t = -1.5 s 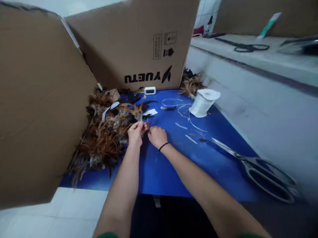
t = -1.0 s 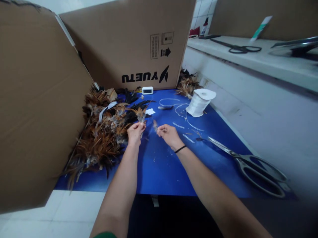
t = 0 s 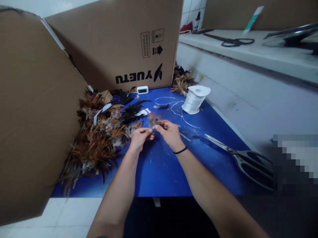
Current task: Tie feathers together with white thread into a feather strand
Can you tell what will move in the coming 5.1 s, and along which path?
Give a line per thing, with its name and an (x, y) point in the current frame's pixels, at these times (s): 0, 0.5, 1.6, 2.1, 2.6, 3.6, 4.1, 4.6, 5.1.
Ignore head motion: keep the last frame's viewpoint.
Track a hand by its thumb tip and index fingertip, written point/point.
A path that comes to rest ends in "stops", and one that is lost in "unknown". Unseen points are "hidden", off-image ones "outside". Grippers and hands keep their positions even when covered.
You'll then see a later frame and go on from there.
right hand: (155, 126)/(156, 125) (155, 127)/(154, 127) (154, 128)/(153, 127) (154, 128)/(153, 128) (154, 128)/(153, 127) (152, 130)/(155, 131) stops

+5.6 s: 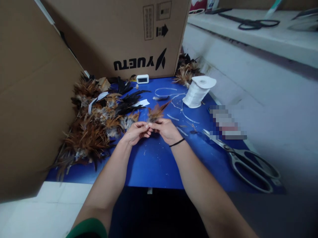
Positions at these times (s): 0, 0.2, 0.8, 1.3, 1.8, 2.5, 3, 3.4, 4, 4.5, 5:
bunch of brown feathers: (156, 114) (156, 114) (156, 113) (155, 114) (156, 114) (156, 116) (158, 115) (155, 112) (117, 97) (105, 102) (98, 101)
left hand: (150, 126)/(151, 127) (150, 125)/(150, 125) (149, 125)/(149, 125) (149, 125)/(150, 127) (148, 125)/(148, 127) (149, 126)/(149, 126) (151, 126)/(151, 127) (150, 125)/(149, 125) (121, 110)/(122, 110) (108, 111)/(110, 111) (103, 110)/(105, 110)
right hand: (148, 124)/(150, 126) (148, 123)/(149, 124) (148, 120)/(152, 125) (147, 120)/(151, 126) (148, 121)/(149, 126) (149, 122)/(150, 126) (149, 122)/(152, 126) (151, 119)/(152, 121) (151, 125)/(149, 124) (148, 129)/(145, 128) (127, 127)/(126, 127)

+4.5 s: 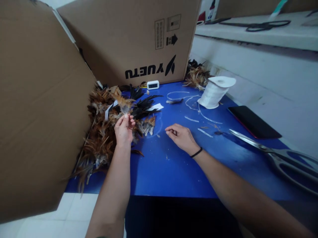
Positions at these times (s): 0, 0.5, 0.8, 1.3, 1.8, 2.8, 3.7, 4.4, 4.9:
bunch of brown feathers: (125, 106) (118, 105) (122, 106) (137, 107) (148, 110) (152, 113) (154, 116) (141, 110) (134, 111)
left hand: (129, 114)/(129, 115) (123, 114)/(125, 114) (127, 115)/(128, 115) (141, 119)/(141, 119) (148, 122)/(147, 122) (152, 123)/(151, 124) (152, 123)/(151, 125) (143, 120)/(142, 121) (137, 119)/(136, 120)
right hand: (168, 132)/(165, 132) (145, 131)/(144, 131) (143, 129)/(143, 129) (155, 130)/(156, 125) (162, 125)/(164, 122) (160, 126)/(158, 127) (162, 126)/(161, 127) (162, 130)/(160, 128) (142, 130)/(146, 127)

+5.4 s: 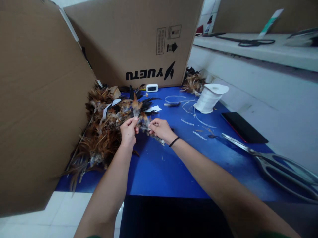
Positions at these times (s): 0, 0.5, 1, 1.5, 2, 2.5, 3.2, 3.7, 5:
bunch of brown feathers: (136, 108) (149, 111) (142, 110) (146, 107) (159, 114) (162, 118) (163, 118) (142, 107) (152, 113)
slender brown feather: hidden hidden (161, 131) (159, 121) (171, 113) (174, 119) hidden hidden hidden
left hand: (139, 118)/(139, 119) (149, 122)/(149, 123) (144, 119)/(143, 120) (148, 119)/(147, 121) (159, 125)/(157, 127) (162, 128)/(161, 130) (162, 129)/(160, 130) (146, 119)/(144, 119) (154, 124)/(152, 126)
right hand: (149, 126)/(150, 127) (151, 131)/(152, 129) (160, 129)/(162, 126) (162, 130)/(162, 126) (166, 122)/(167, 123) (164, 125)/(164, 124) (163, 126)/(163, 126) (154, 141)/(157, 140) (180, 119)/(183, 120)

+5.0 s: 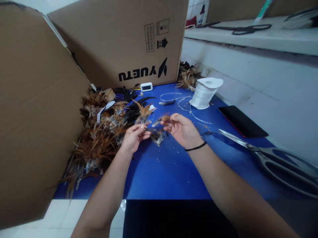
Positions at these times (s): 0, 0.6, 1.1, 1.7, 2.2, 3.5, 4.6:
bunch of brown feathers: (144, 114) (149, 116) (151, 119) (159, 119) (159, 119) (154, 119) (123, 110)
reddish-brown feather: (163, 120) (164, 121) (166, 127) hidden hidden hidden hidden
left hand: (146, 126)/(145, 127) (149, 128)/(149, 130) (150, 129)/(150, 131) (153, 129)/(153, 131) (152, 130)/(154, 132) (153, 130)/(153, 132) (132, 120)/(133, 122)
right hand: (171, 118)/(174, 120) (170, 114)/(168, 121) (153, 131)/(154, 129) (157, 125)/(159, 127) (157, 126)/(159, 129) (153, 130)/(153, 128) (151, 122)/(152, 123)

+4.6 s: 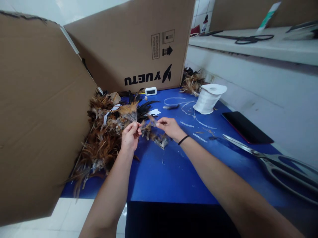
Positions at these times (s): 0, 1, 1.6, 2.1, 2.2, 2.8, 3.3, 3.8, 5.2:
bunch of brown feathers: (130, 113) (163, 125) (163, 125) (163, 127) (164, 126) (152, 126) (135, 113) (128, 113) (143, 115)
small brown feather: hidden hidden hidden hidden hidden hidden hidden (153, 132) (168, 120)
left hand: (138, 123)/(139, 125) (159, 137)/(159, 140) (159, 137)/(159, 141) (160, 137)/(159, 141) (159, 137)/(159, 140) (148, 130)/(149, 134) (142, 124)/(142, 126) (136, 123)/(137, 124) (146, 127)/(146, 128)
right hand: (156, 125)/(157, 126) (161, 131)/(161, 127) (160, 134)/(159, 129) (158, 134)/(158, 133) (158, 134)/(159, 133) (159, 136)/(157, 136) (165, 134)/(162, 136) (157, 134)/(159, 137) (161, 124)/(160, 123)

